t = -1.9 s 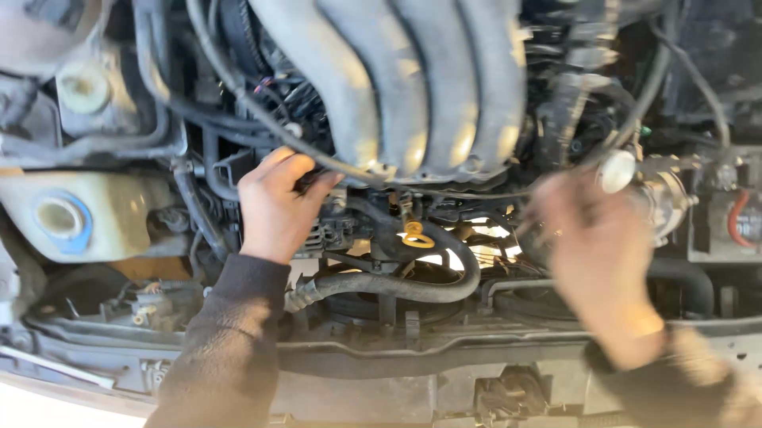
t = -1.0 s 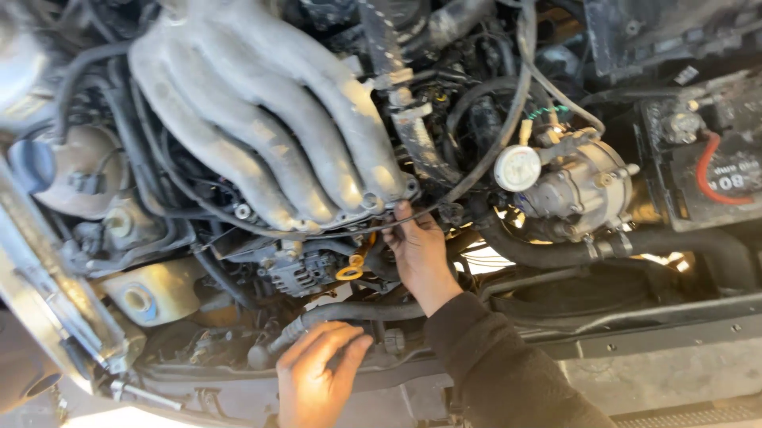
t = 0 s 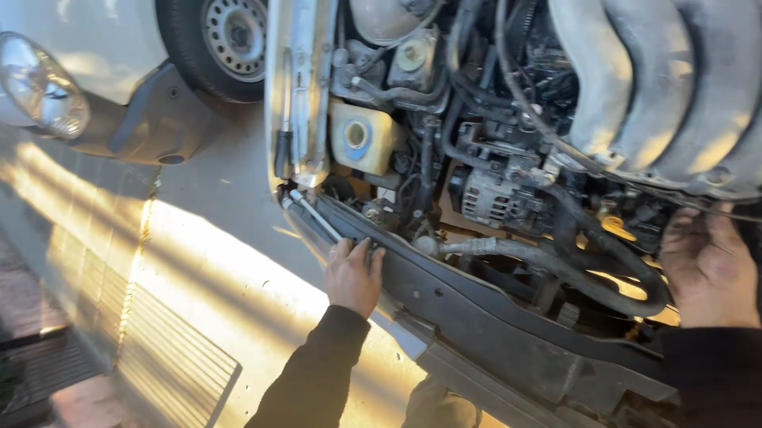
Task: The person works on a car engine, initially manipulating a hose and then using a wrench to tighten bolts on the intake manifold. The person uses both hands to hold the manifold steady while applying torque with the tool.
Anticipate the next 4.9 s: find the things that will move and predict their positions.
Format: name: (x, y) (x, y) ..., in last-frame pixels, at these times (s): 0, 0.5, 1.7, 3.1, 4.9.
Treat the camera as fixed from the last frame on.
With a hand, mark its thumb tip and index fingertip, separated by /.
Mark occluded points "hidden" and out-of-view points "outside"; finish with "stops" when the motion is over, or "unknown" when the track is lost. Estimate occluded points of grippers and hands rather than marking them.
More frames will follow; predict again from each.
silver intake manifold: (673, 65) (673, 65) outside outside (619, 102)
thin black hose: (643, 190) (616, 183) (622, 184) (560, 98) (560, 98)
left hand: (379, 253)/(369, 243) (589, 238)/(589, 209) outside (750, 146)/outside (528, 98)/(537, 66)
right hand: (721, 210)/(717, 212) (695, 206)/(689, 206) (728, 189)/(709, 189) (734, 204)/(737, 219) (709, 130)/(717, 120)

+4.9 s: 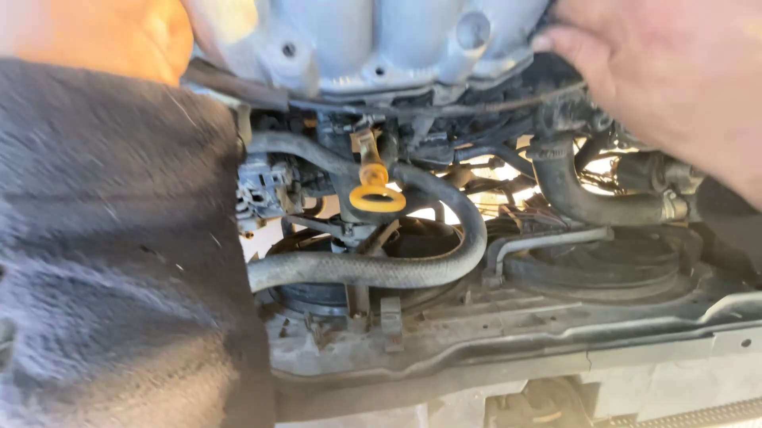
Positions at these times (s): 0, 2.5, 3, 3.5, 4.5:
silver intake manifold: (369, 24) outside outside outside hidden
left hand: (213, 39)/outside outside outside outside unknown

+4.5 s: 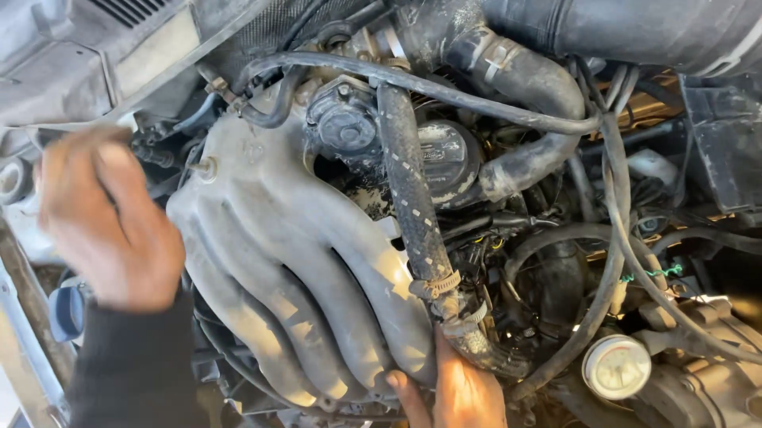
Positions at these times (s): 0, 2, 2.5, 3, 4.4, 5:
silver intake manifold: (292, 256) (263, 296) (364, 299) (327, 297) (301, 280) (300, 276)
left hand: (113, 145)/(123, 132) (347, 266)/(337, 267) unknown
right hand: (397, 375)/(442, 312) (359, 324)/(380, 287) (381, 289)/(408, 281) (369, 288)/(382, 267) (435, 353)/(449, 337) (433, 354)/(443, 335)

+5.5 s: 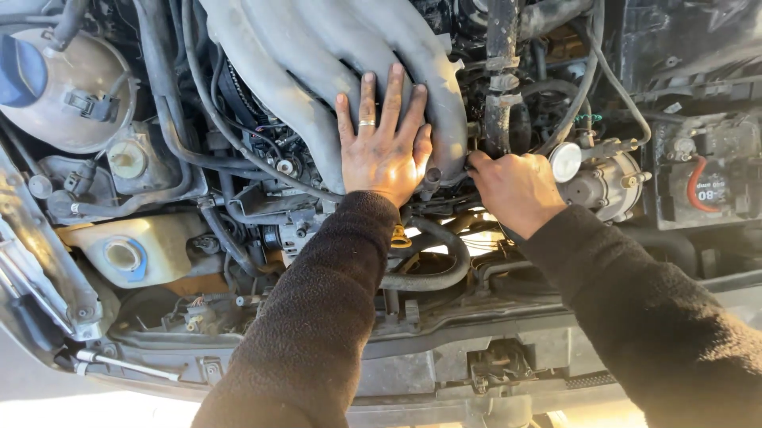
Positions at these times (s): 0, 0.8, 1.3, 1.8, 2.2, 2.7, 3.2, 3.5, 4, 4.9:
silver intake manifold: (345, 65) (328, 90) stops
L-shaped hex key: hidden hidden hidden hidden hidden (269, 176) (320, 165) (319, 167) (318, 170) (375, 161)
left hand: (423, 125)/(420, 85) (431, 128)/(414, 84) (326, 248)/(315, 224) (54, 297)/(54, 301) (71, 281)/(58, 292) (284, 182)/(235, 135) (324, 182)/(307, 144) (323, 184)/(316, 178) (315, 189)/(314, 175) (334, 204)/(333, 188)

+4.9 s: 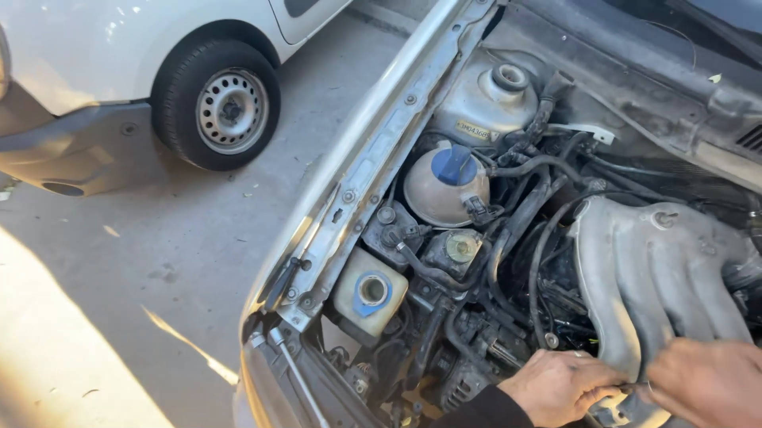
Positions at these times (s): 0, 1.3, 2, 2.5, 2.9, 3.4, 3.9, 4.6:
L-shaped hex key: (631, 386) (653, 371) (648, 373) (649, 386) (651, 377) (651, 376) (657, 380) (625, 368)
left hand: (620, 395)/(622, 383) (631, 378)/(630, 369) (626, 381)/(625, 372) (620, 385)/(622, 376) (621, 383)/(622, 375) (622, 383)/(624, 374) (623, 385)/(624, 374) (611, 379)/(609, 370)
right hand: (652, 386)/(668, 382) (714, 386)/(734, 353) (676, 367)/(685, 360) (695, 394)/(712, 380) (742, 422)/(693, 361) (654, 351)/(682, 363) (717, 400)/(719, 360) (717, 399)/(646, 356)

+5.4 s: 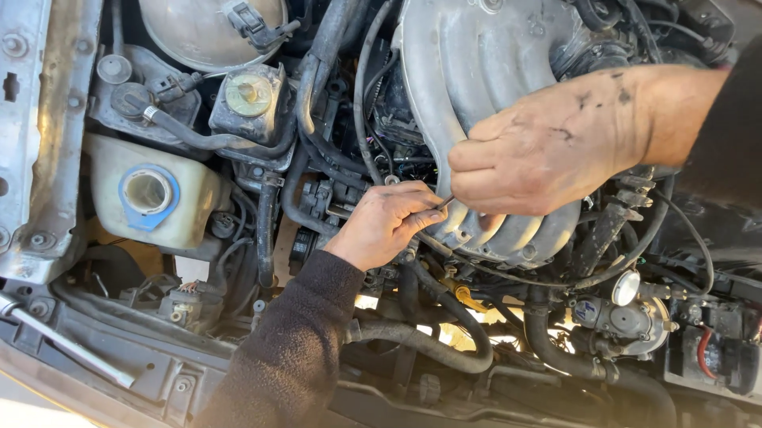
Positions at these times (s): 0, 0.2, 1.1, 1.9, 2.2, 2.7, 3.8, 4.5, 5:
L-shaped hex key: (446, 203) (439, 197) (453, 176) (632, 192) (615, 209) (618, 219) (648, 204) (665, 224) (655, 201)
left hand: (441, 217)/(439, 208) (441, 214)/(432, 207) (424, 214)/(435, 212) (597, 233)/(600, 212) (586, 234)/(591, 221) (587, 231)/(597, 215) (676, 205)/(664, 188) (717, 230)/(704, 211) (687, 193)/(682, 185)
right hand: (494, 220)/(503, 179) (453, 203)/(483, 175) (472, 125)/(440, 180) (656, 194)/(659, 172) (643, 213)/(645, 196) (642, 222)/(643, 204) (614, 225)/(622, 214) (627, 217)/(628, 204) (628, 219)/(629, 205)

